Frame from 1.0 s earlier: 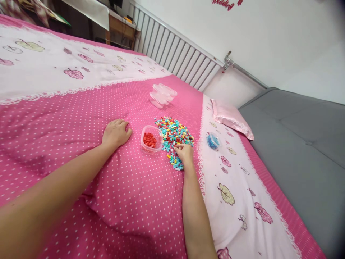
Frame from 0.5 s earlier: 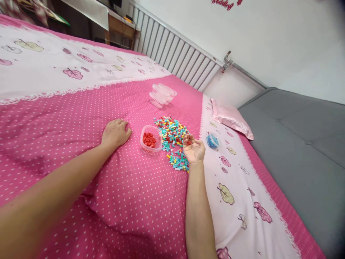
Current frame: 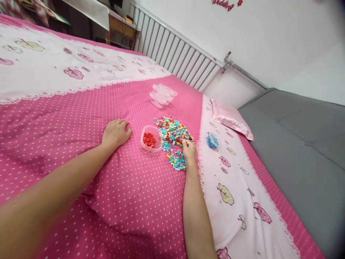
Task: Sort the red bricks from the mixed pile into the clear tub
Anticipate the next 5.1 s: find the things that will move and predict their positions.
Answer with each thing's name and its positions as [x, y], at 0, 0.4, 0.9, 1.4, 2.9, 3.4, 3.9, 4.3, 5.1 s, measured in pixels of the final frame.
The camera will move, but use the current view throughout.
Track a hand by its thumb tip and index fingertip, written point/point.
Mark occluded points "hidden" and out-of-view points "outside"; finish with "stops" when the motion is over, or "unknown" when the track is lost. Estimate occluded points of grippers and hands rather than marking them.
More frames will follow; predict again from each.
right hand: [183, 141]/[180, 139] [185, 146]/[179, 143] [184, 148]/[177, 146] [180, 147]/[173, 143] [190, 139]/[192, 138] [179, 144]/[179, 145] [175, 149]/[175, 150] [186, 139]/[189, 139] [173, 150]/[174, 149]

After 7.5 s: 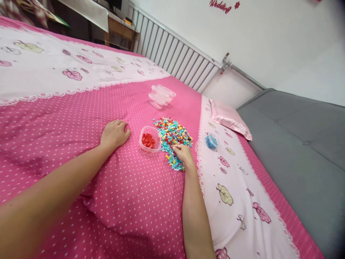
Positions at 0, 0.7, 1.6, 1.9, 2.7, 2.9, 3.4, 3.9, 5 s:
right hand: [173, 148]/[170, 147] [173, 150]/[173, 150] [183, 140]/[184, 141] [178, 145]/[178, 144] [186, 139]/[188, 141] [191, 139]/[192, 140] [188, 138]/[187, 140] [176, 148]/[177, 147] [193, 139]/[192, 139]

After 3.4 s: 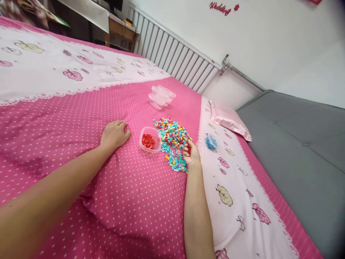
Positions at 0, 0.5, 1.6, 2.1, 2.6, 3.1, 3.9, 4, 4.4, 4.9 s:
handful of small red bricks: [189, 150] hidden [189, 149] hidden hidden hidden [187, 150] [186, 150] [183, 147] [172, 141]
right hand: [188, 139]/[187, 141] [176, 148]/[177, 148] [192, 140]/[192, 139] [182, 139]/[180, 140] [177, 148]/[175, 146] [173, 148]/[173, 145] [185, 139]/[186, 141] [188, 140]/[189, 140] [185, 145]/[189, 141] [178, 140]/[180, 133]

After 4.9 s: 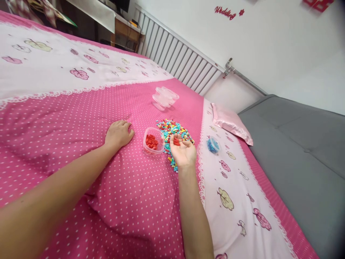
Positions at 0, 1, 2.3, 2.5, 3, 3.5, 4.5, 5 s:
right hand: [182, 141]/[184, 135] [165, 157]/[167, 159] [178, 167]/[178, 165] [178, 166]/[177, 165] [181, 153]/[179, 153] [187, 148]/[191, 145] [173, 150]/[173, 142] [167, 150]/[166, 145]

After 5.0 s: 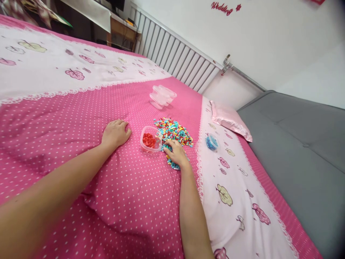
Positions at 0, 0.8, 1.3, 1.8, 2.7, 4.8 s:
right hand: [165, 148]/[164, 144] [178, 158]/[173, 154] [188, 163]/[182, 160] [178, 164]/[175, 161] [189, 148]/[185, 147] [191, 143]/[193, 146]

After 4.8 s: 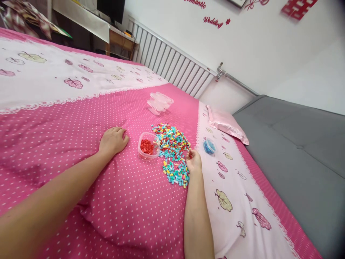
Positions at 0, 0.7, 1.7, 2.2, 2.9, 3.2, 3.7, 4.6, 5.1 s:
right hand: [189, 148]/[191, 151] [180, 150]/[180, 152] [180, 151]/[179, 150] [194, 149]/[196, 149] [189, 148]/[188, 148] [181, 151]/[182, 151] [189, 148]/[189, 149] [180, 149]/[181, 149] [198, 149]/[199, 150]

